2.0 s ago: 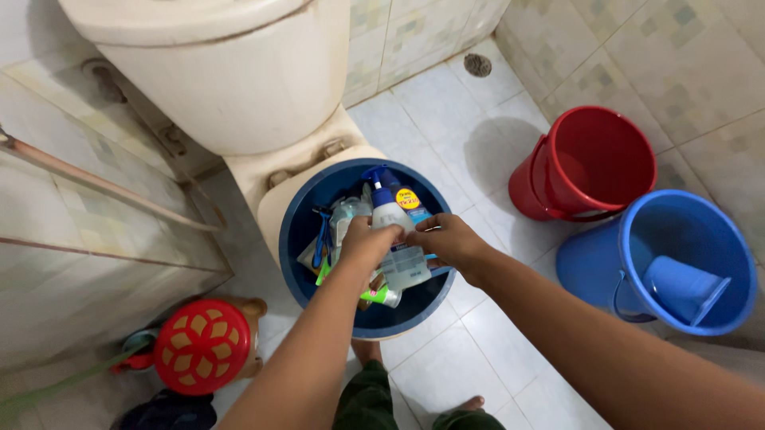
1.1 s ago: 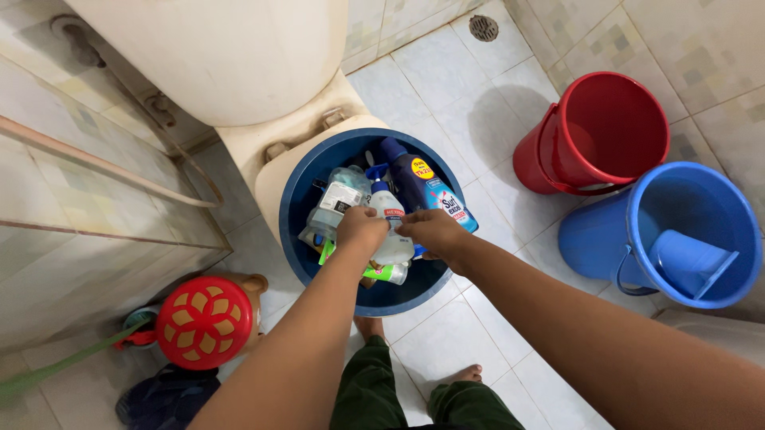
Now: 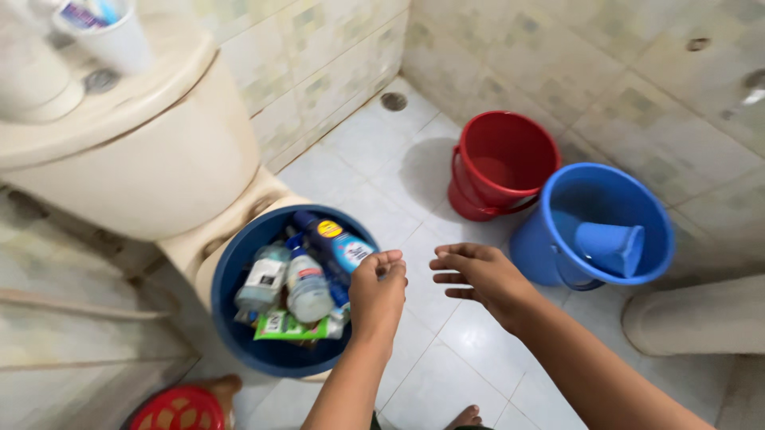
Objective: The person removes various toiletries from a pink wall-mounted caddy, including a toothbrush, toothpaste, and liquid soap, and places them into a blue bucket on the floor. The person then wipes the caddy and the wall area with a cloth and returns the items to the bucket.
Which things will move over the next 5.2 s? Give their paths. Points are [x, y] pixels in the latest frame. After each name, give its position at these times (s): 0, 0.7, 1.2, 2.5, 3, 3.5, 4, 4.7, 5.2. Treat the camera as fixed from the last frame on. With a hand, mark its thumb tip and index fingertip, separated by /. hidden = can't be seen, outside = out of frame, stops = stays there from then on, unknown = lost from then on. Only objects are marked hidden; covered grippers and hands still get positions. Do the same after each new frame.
left hand: [400, 267]/[400, 260] outside/[764, 332] outside unknown
right hand: [444, 255]/[437, 253] outside outside unknown

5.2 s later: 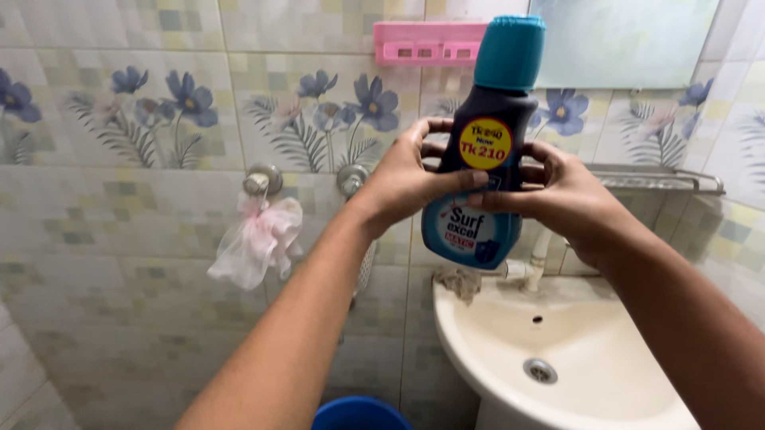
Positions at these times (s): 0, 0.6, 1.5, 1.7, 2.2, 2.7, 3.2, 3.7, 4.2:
Surf Excel detergent bottle with teal cap: [485, 155] [454, 364] outside hidden hidden hidden hidden hidden outside
left hand: [484, 182]/[455, 127] [455, 403]/[413, 308] outside unknown
right hand: [478, 208]/[493, 149] [453, 419]/[458, 323] outside outside unknown

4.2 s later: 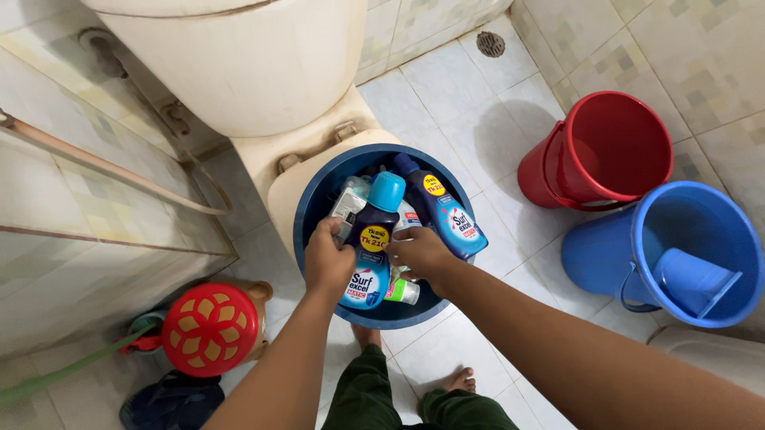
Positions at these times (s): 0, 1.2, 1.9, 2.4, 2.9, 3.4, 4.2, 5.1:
Surf Excel detergent bottle with teal cap: [374, 242] [466, 317] hidden hidden hidden hidden hidden hidden
left hand: [346, 247]/[337, 220] [674, 306]/[665, 313] outside outside outside outside outside outside
right hand: [385, 249]/[392, 240] [710, 317]/[665, 294] outside outside outside outside outside outside

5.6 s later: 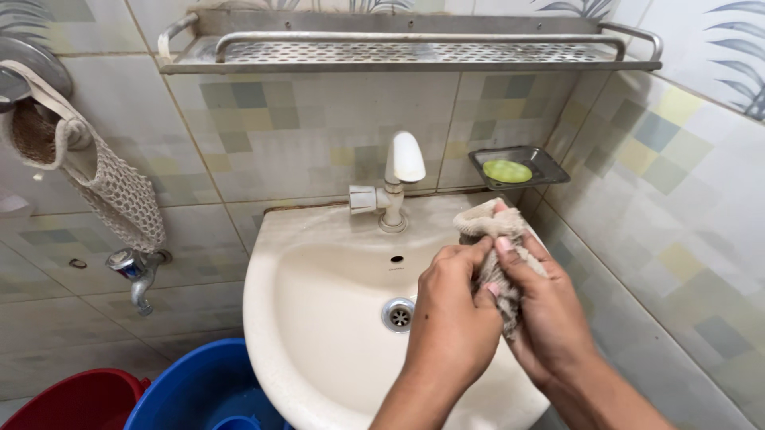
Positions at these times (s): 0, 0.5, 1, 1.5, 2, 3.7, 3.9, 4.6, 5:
beige cleaning cloth: [498, 257] [547, 250] [562, 267] [523, 230] [448, 125] outside outside outside outside
left hand: [493, 281]/[490, 241] [548, 294]/[497, 274] [511, 236]/[529, 283] [488, 229]/[485, 215] [421, 132]/[423, 135] outside outside outside outside
right hand: [506, 242]/[491, 214] [559, 241]/[521, 221] [560, 266]/[534, 215] [550, 240]/[519, 168] [452, 146]/[444, 77] outside outside outside outside

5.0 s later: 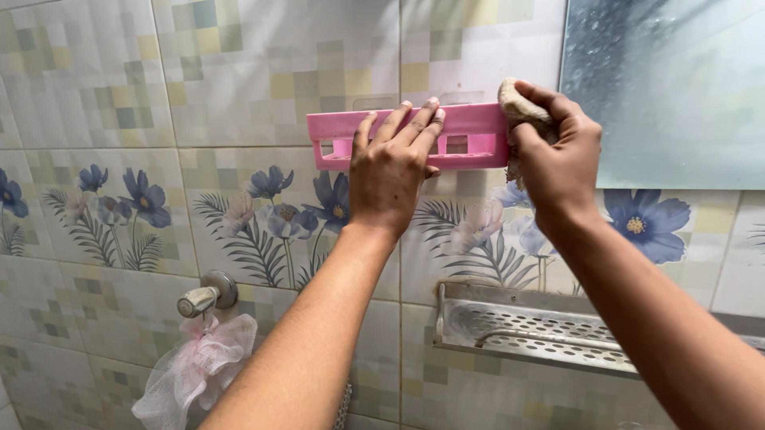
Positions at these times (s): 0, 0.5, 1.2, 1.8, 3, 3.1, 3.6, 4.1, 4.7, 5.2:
beige cleaning cloth: [520, 117] [501, 149] [500, 120] [467, 121] [305, 132] [298, 139] [285, 178] [296, 184] [313, 148] [331, 132]
left hand: [434, 172]/[439, 111] [434, 172]/[440, 110] [336, 126]/[308, 115] [291, 123]/[306, 117] [259, 130]/[280, 100] [256, 127]/[277, 100] [237, 143]/[277, 139] [272, 181]/[287, 157] [312, 139]/[302, 126] [330, 126]/[333, 102]
right hand: [522, 127]/[517, 87] [509, 153]/[502, 118] [498, 137]/[507, 88] [469, 153]/[465, 94] [315, 156]/[295, 119] [306, 159]/[283, 125] [276, 170]/[282, 151] [311, 173]/[303, 178] [340, 164]/[337, 117] [339, 175]/[334, 116]

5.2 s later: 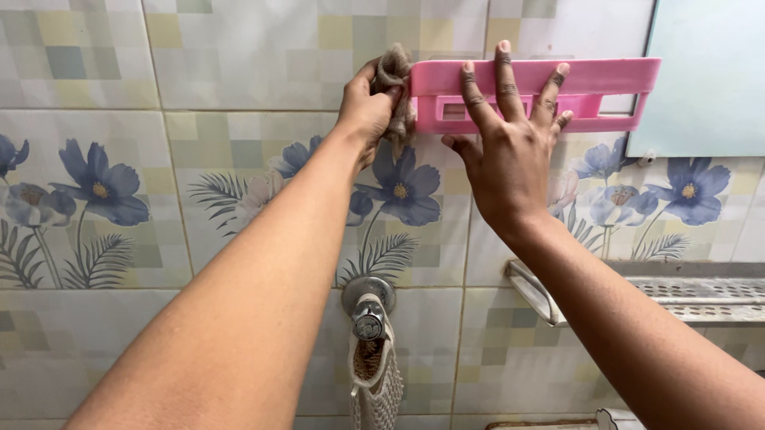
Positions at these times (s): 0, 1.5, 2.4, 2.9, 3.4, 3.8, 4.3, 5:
beige cleaning cloth: [396, 93] [423, 138] [536, 148] [565, 146] [517, 146] [457, 150] [455, 187] [548, 218]
left hand: [399, 86]/[401, 56] [426, 139]/[436, 100] [425, 120]/[421, 130] [427, 129]/[426, 137] [428, 120]/[427, 131] [426, 119]/[425, 129] [422, 132]/[423, 141] [491, 198]/[501, 212]
right hand: [444, 144]/[458, 71] [495, 148]/[478, 73] [560, 139]/[568, 132] [592, 123]/[583, 122] [536, 126]/[538, 130] [464, 125]/[455, 124] [457, 168]/[435, 166] [574, 207]/[547, 200]

